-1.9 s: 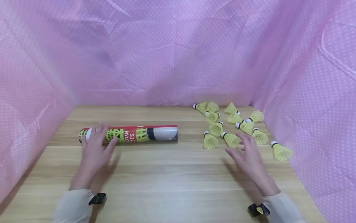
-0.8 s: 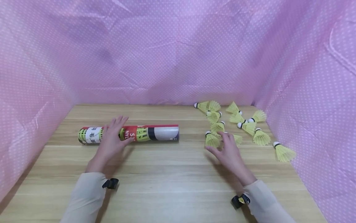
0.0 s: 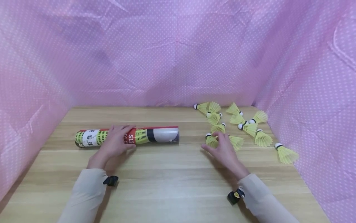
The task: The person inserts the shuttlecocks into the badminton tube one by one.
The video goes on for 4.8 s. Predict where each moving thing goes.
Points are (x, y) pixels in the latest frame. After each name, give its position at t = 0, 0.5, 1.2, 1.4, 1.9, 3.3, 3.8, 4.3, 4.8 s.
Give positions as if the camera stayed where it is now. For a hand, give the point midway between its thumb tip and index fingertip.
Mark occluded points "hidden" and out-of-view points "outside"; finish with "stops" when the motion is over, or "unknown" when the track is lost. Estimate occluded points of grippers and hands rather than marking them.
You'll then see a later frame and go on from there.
red shuttlecock tube: (127, 136) (128, 137) (127, 137) (128, 134) (134, 131) (136, 135) stops
yellow shuttlecock: (212, 141) (213, 141) (218, 142) (218, 141) (221, 133) (206, 133) (195, 135) (188, 135) (186, 134)
right hand: (207, 141) (211, 143) (216, 143) (218, 142) (225, 135) (213, 133) (200, 134) (189, 132) (190, 134)

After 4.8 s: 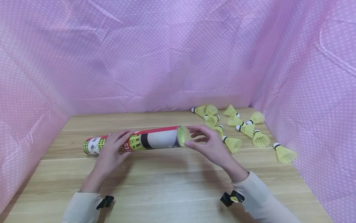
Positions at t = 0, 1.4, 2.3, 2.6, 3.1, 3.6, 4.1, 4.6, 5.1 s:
yellow shuttlecock: (232, 144) (232, 144) (232, 144) (232, 144) (232, 144) (234, 138) (233, 135) (231, 139) (231, 138)
right hand: (185, 136) (181, 138) (195, 141) (206, 142) (222, 141) (233, 137) (235, 138) stops

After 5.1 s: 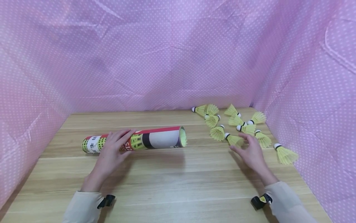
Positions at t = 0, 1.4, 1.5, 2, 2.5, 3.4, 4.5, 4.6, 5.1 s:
yellow shuttlecock: (234, 140) (233, 139) (232, 138) (225, 136) (214, 134) (197, 139) (187, 139) stops
right hand: (236, 141) (237, 140) (237, 140) (231, 138) (221, 136) (204, 138) (185, 138) stops

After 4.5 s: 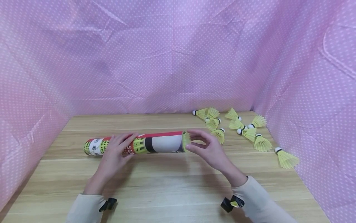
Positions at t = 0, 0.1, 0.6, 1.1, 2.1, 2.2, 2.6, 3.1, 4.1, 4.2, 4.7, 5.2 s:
right hand: (185, 140) (185, 140) (184, 141) (183, 141) (184, 138) (184, 138) (184, 139) (191, 143) (207, 144) (209, 142) (214, 140) (216, 136)

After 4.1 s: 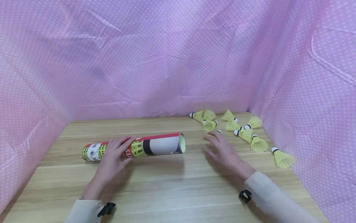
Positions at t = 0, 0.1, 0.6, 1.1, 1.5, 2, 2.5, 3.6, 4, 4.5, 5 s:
yellow shuttlecock: (216, 133) (216, 133) (214, 139) (213, 137) (215, 137) (216, 136) (218, 135) (212, 133) (207, 133) (200, 135) (192, 140)
right hand: (204, 146) (205, 144) (210, 142) (212, 138) (217, 136) (223, 134) (226, 133) (220, 132) (216, 133) (210, 136) (201, 140)

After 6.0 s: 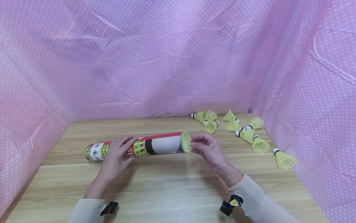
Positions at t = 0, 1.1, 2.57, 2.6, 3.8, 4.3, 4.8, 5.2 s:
right hand: (191, 143) (190, 138) (184, 143) (184, 143) (185, 144) (185, 145) (186, 147) (184, 149)

